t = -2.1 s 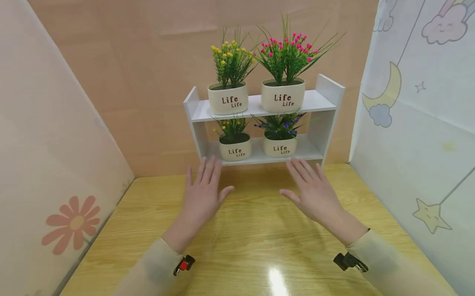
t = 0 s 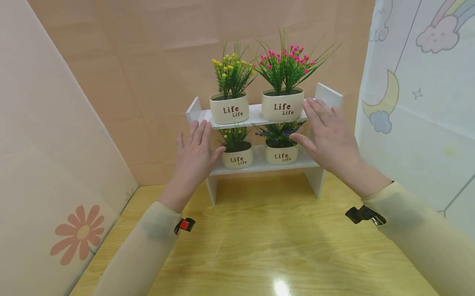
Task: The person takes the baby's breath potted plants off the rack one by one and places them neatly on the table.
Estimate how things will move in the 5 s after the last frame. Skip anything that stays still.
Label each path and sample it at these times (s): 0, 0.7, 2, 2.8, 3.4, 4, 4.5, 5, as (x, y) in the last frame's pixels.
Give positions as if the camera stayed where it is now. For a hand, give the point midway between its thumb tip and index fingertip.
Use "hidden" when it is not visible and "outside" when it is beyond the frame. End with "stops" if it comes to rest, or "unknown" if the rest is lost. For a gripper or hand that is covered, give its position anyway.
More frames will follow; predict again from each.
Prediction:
pink baby's breath in cream pot: (283, 90) (283, 90) (283, 91) (284, 91) (296, 86) (309, 93) (319, 108) (322, 130)
right hand: (303, 119) (306, 97) (294, 89) (294, 91) (305, 85) (320, 96) (326, 112) (331, 136)

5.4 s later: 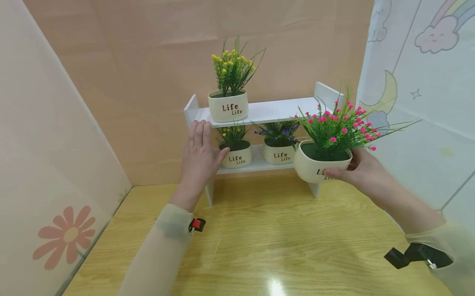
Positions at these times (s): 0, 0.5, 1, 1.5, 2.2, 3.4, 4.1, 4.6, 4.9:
pink baby's breath in cream pot: (327, 149) (333, 169) (339, 179) (340, 193) (341, 200) (340, 206) stops
right hand: (335, 154) (340, 180) (345, 189) (348, 199) (349, 203) (351, 209) (372, 185) (374, 171) (372, 161)

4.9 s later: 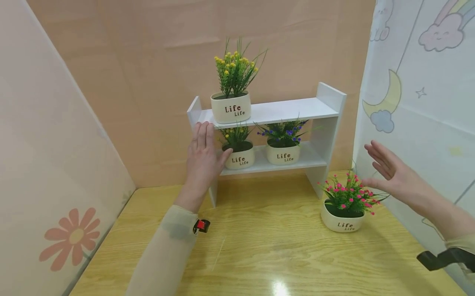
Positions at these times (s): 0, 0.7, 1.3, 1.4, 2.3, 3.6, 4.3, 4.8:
right hand: (377, 161) (340, 135) (300, 112) (296, 109) (265, 94) (244, 96) (240, 96) (239, 98)

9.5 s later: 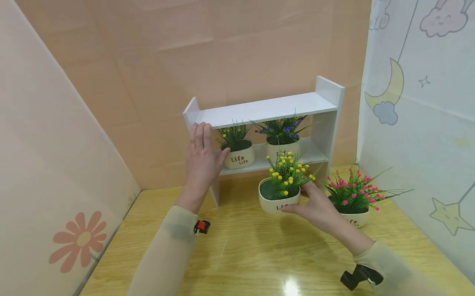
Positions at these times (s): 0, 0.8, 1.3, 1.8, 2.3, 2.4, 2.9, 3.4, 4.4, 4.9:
yellow baby's breath in cream pot: (281, 187) (289, 197) (291, 202) (293, 203) stops
right hand: (291, 195) (298, 205) (301, 211) (304, 219) (305, 221) (306, 222) (307, 217) (306, 210) (318, 220) (324, 208)

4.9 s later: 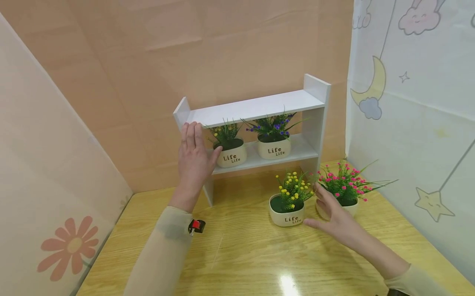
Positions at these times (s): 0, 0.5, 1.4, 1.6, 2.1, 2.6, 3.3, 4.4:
right hand: (316, 202) (317, 185) (310, 145) (308, 137) (306, 125) (305, 119) (304, 120) (303, 124)

